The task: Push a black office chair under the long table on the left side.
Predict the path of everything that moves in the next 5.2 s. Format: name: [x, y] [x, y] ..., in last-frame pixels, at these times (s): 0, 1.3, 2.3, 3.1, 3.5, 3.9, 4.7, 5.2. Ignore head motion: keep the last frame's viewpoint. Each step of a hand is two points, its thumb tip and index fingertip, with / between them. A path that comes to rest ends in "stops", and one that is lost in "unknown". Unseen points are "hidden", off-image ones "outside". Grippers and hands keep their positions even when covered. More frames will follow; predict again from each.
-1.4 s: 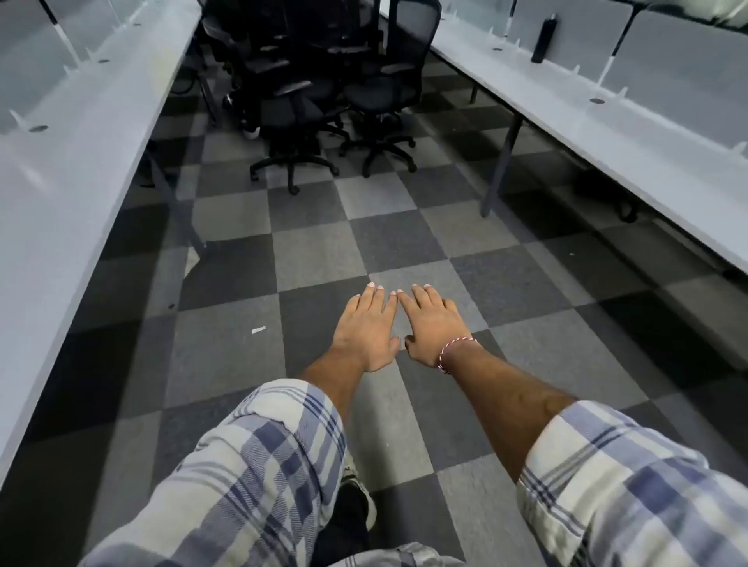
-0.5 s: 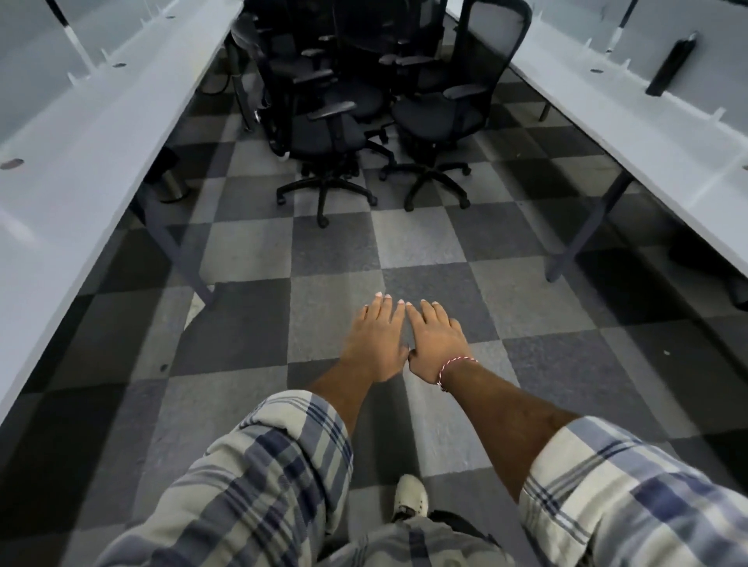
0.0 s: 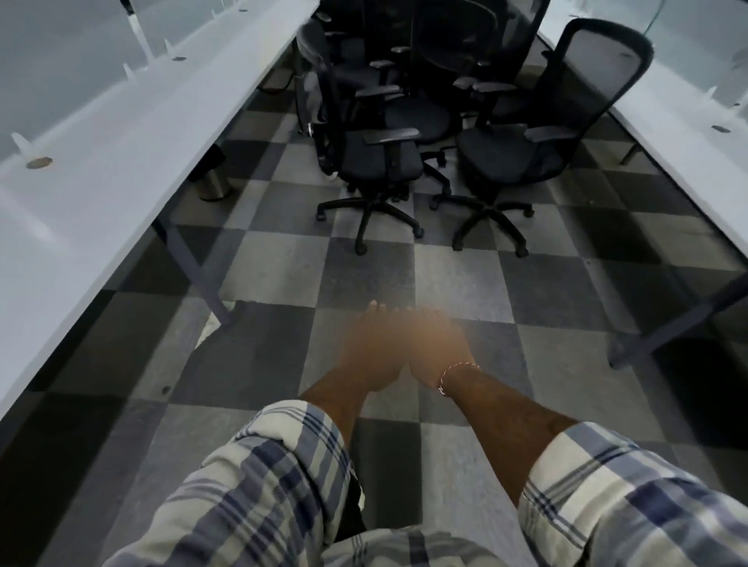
black mesh-back office chair: [365, 150] [365, 150] [358, 144] [369, 158] [375, 163] [375, 169] [371, 190] [389, 212]
left hand: [405, 349]/[394, 304] [328, 118]/[325, 99] [299, 45]/[298, 45] [300, 49]/[306, 41] [310, 66]/[317, 55] [313, 73]/[316, 66] [306, 95]/[310, 86] [318, 109]/[326, 99]
right hand: [413, 358]/[412, 305] [331, 124]/[331, 101] [303, 46]/[312, 47] [310, 60]/[314, 59] [328, 75]/[333, 72] [331, 83]/[337, 80] [328, 105]/[333, 102] [331, 120]/[339, 117]

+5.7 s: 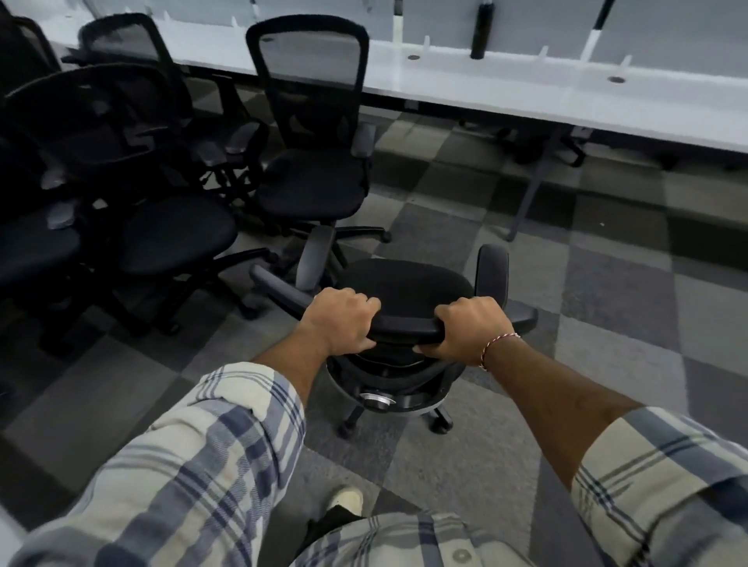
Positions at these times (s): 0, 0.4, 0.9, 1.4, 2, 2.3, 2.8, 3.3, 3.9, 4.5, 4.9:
black mesh-back office chair: [397, 321] [445, 308] [504, 297] [586, 299] [721, 306] outside outside outside outside outside outside
left hand: [379, 335]/[368, 306] [422, 319]/[421, 292] [488, 308]/[491, 284] [561, 310]/[563, 283] [671, 290]/[667, 268] outside outside outside outside outside outside
right hand: [415, 343]/[447, 328] [458, 336]/[493, 330] [521, 332]/[559, 337] [603, 337]/[645, 346] [746, 347]/outside outside outside outside outside outside outside

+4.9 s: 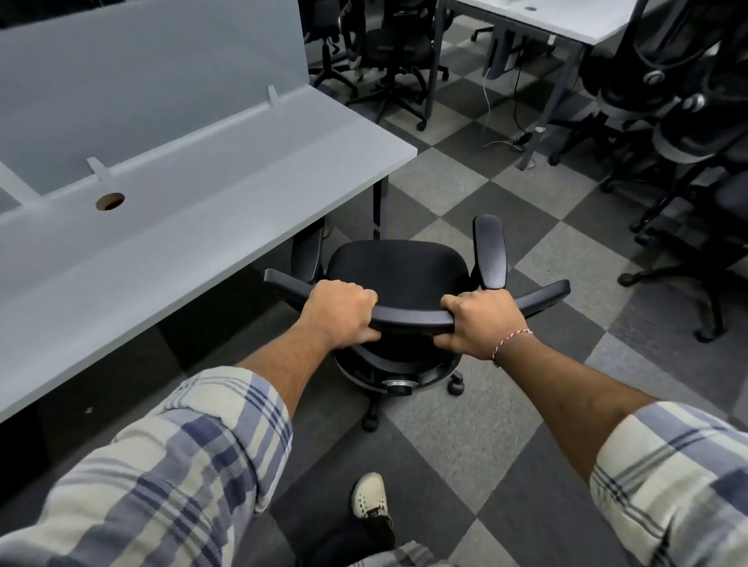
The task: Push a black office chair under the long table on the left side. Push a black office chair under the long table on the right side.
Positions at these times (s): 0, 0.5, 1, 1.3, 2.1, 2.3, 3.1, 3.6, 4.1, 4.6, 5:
black mesh-back office chair: [399, 309] [401, 301] [409, 320] [415, 336] [433, 370] [429, 350] [352, 304] [323, 284] [319, 271] [318, 267] [319, 253]
left hand: [382, 324]/[361, 307] [395, 318]/[378, 304] [439, 366]/[420, 354] [465, 390]/[448, 383] [522, 453]/[501, 448] [515, 407]/[496, 403] [387, 303]/[367, 300] [316, 256]/[296, 251] [316, 227]/[298, 226] [338, 236]/[292, 198] [361, 309]/[308, 289]
right hand: [434, 333]/[449, 311] [451, 323]/[465, 302] [501, 358]/[507, 333] [530, 371]/[532, 342] [585, 426]/[597, 396] [574, 383]/[578, 353] [432, 282]/[431, 260] [359, 236]/[358, 217] [358, 202]/[351, 184] [362, 213]/[337, 180] [368, 310]/[324, 285]

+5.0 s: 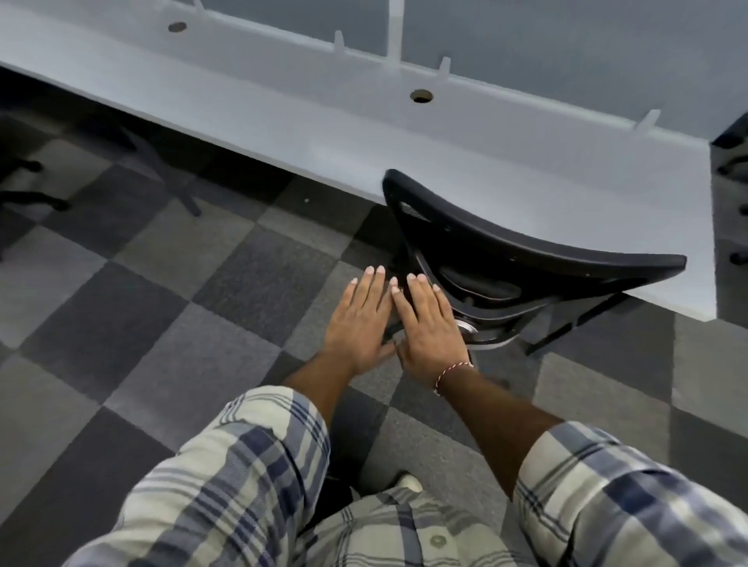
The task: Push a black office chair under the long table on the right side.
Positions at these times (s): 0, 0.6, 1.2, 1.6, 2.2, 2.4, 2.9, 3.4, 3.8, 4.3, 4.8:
black mesh-back office chair: [18, 187] [18, 187] [18, 187] [18, 187] [18, 187] [18, 187] [18, 187] [18, 187] [18, 187] [18, 187] outside
left hand: [400, 338]/[389, 276] [229, 348]/[206, 297] [140, 297]/[102, 266] [48, 253]/[1, 233] outside outside outside outside outside outside outside
right hand: [402, 345]/[400, 289] [234, 343]/[211, 293] [140, 294]/[109, 257] [55, 256]/[14, 225] outside outside outside outside outside outside outside

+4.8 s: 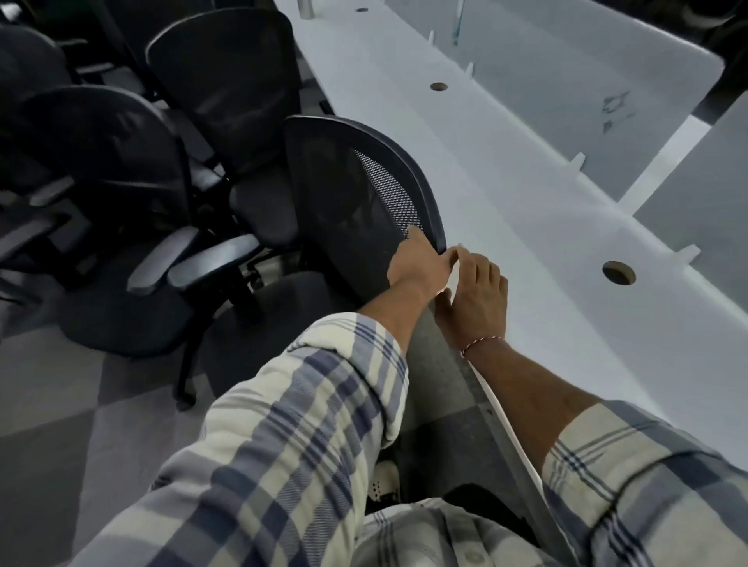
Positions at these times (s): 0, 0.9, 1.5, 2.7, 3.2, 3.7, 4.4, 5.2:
black mesh-back office chair: [321, 292] [336, 348] [321, 346] [228, 465] outside outside outside hidden
left hand: [456, 246]/[418, 233] [358, 426]/[368, 396] [336, 424]/[321, 396] outside outside unknown
right hand: [445, 292]/[461, 253] [409, 358]/[404, 303] [379, 418]/[354, 359] outside outside unknown

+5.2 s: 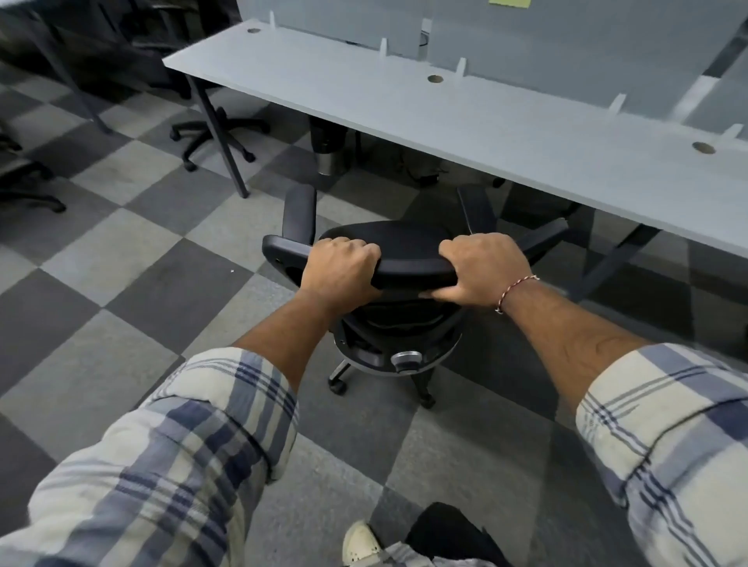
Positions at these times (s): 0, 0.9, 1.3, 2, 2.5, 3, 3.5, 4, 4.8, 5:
black mesh-back office chair: [397, 288] [244, 159] [189, 125] [149, 79] [122, 71] [90, 83] [52, 109] [37, 107] [115, 69] [139, 60]
left hand: [374, 282]/[365, 271] [238, 157]/[218, 146] [185, 127]/[167, 117] [142, 78]/[127, 73] [114, 73]/[102, 67] [81, 84]/[69, 74] [41, 107]/[30, 94] [27, 104]/[18, 90] [111, 62]/[108, 53] [135, 54]/[135, 46]
right hand: [421, 292]/[450, 263] [262, 161]/[282, 138] [200, 124]/[224, 106] [156, 79]/[175, 63] [127, 73]/[145, 56] [89, 86]/[111, 72] [42, 111]/[70, 98] [32, 111]/[53, 98] [108, 62]/[135, 55] [134, 53]/[155, 47]

